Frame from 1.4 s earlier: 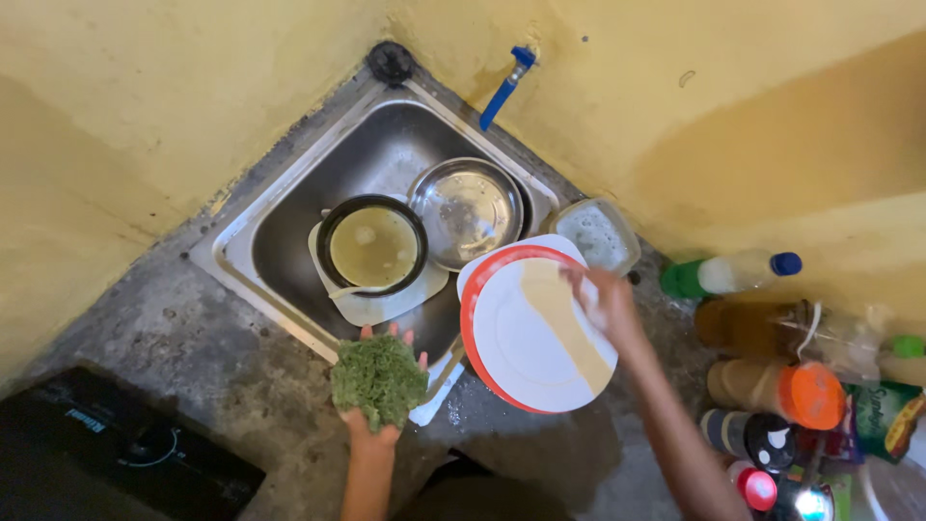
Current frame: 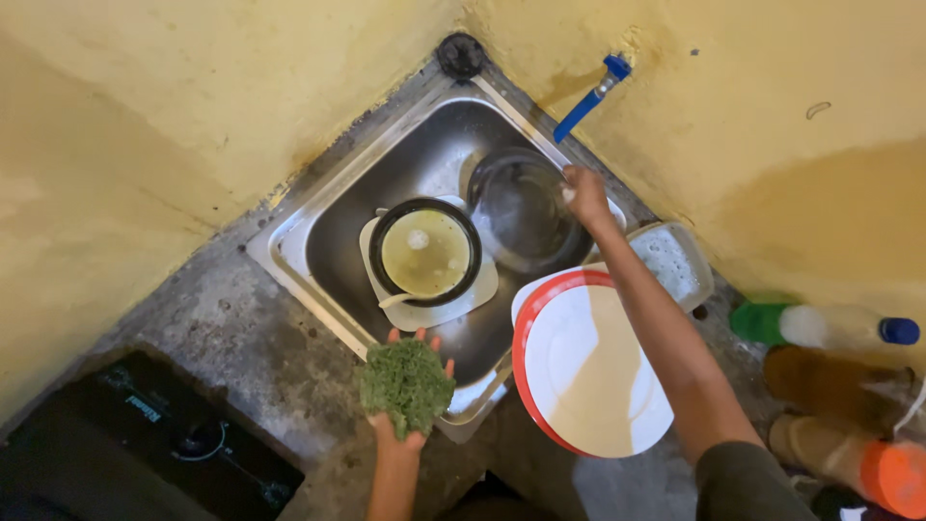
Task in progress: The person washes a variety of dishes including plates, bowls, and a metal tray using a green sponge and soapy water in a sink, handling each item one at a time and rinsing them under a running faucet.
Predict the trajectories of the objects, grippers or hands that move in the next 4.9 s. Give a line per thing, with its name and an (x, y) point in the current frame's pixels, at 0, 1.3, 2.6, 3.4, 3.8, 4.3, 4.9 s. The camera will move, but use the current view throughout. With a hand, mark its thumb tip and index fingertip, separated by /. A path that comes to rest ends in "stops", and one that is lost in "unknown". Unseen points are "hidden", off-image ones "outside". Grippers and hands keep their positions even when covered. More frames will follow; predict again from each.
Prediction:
green scouring sponge: (405, 385) (567, 335) (525, 304) (587, 359) (645, 406) (644, 411) (490, 304)
round metal plate: (524, 210) (520, 339) (550, 351) (613, 328) (626, 336) (624, 342) (641, 339)
left hand: (371, 365)/(392, 331) (638, 373)/(654, 335) (590, 255)/(556, 227) (581, 353)/(591, 318) (625, 421)/(659, 412) (631, 441)/(676, 408) (513, 298)/(522, 280)
right hand: (560, 184)/(565, 180) (619, 360)/(616, 330) (614, 397)/(614, 354) (678, 387)/(678, 354) (695, 396)/(700, 347) (699, 391)/(700, 329) (740, 395)/(703, 338)

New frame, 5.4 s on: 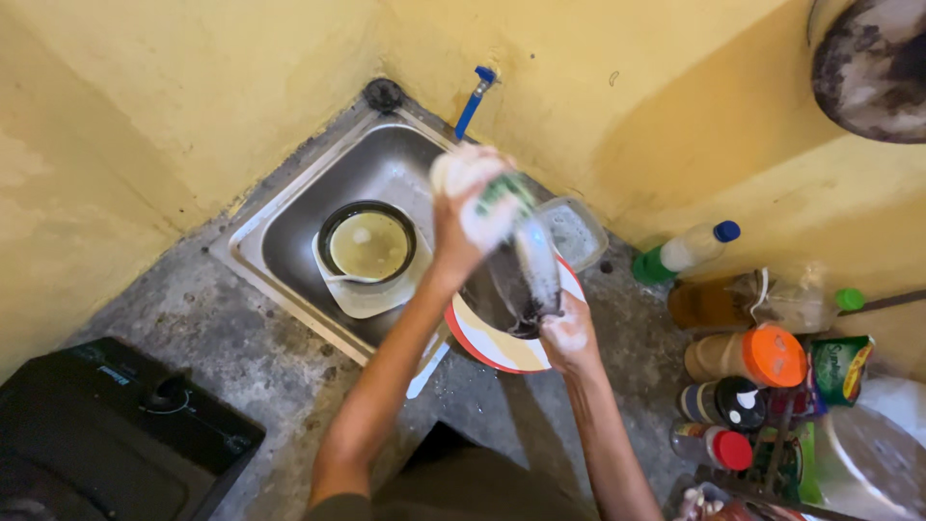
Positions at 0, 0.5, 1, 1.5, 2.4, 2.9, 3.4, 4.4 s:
green scouring sponge: (499, 195) (513, 241) (499, 237) (473, 268) (482, 198) (513, 244) (503, 255) (513, 237)
round metal plate: (518, 260) (504, 234) (494, 241) (499, 238) (512, 263) (520, 270) (498, 279) (508, 296)
left hand: (527, 216)/(523, 187) (485, 174)/(481, 164) (449, 167)/(452, 168) (441, 229)/(461, 226) (509, 222)/(499, 185) (498, 230)/(504, 205) (535, 268)/(543, 254) (535, 240)/(538, 222)
right hand: (542, 321)/(525, 282) (534, 307)/(547, 291) (514, 314)/(513, 311) (542, 315)/(544, 319) (555, 336)/(548, 281) (557, 323)/(566, 333) (554, 314)/(561, 317) (573, 328)/(555, 300)

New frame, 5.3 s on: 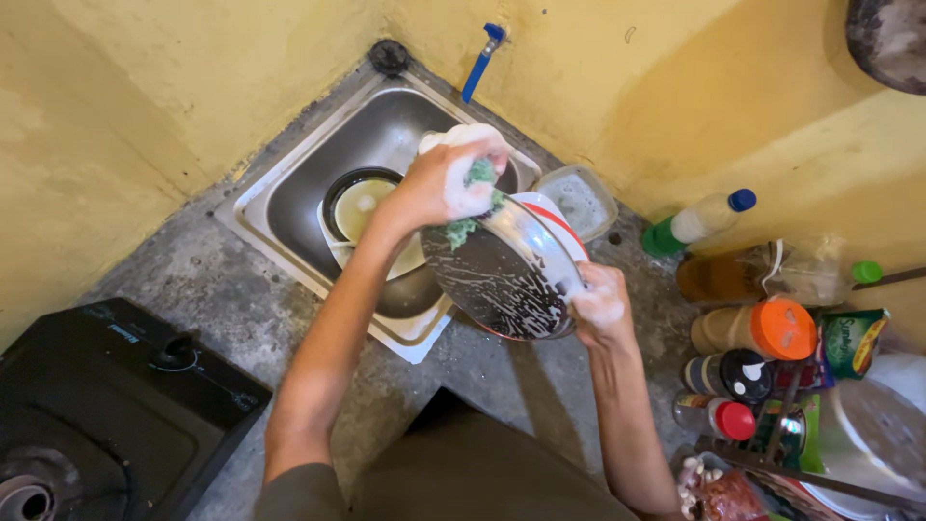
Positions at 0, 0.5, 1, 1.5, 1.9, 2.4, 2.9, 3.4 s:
green scouring sponge: (472, 195) (449, 199) (474, 192) (484, 216) (443, 249) (398, 285) (359, 316) (361, 323)
round metal plate: (503, 265) (519, 254) (516, 250) (514, 262) (476, 230) (449, 247) (526, 270) (523, 273)
left hand: (502, 199)/(510, 174) (462, 172)/(466, 155) (496, 162)/(494, 160) (491, 184)/(490, 185) (410, 224)/(446, 215) (423, 263)/(448, 250) (322, 303)/(343, 271) (330, 310)/(344, 285)
right hand: (573, 299)/(571, 293) (596, 301)/(589, 291) (570, 297)/(569, 297) (561, 316)/(560, 305) (481, 320)/(488, 315) (463, 349)/(470, 344) (525, 331)/(526, 329) (526, 344)/(522, 325)

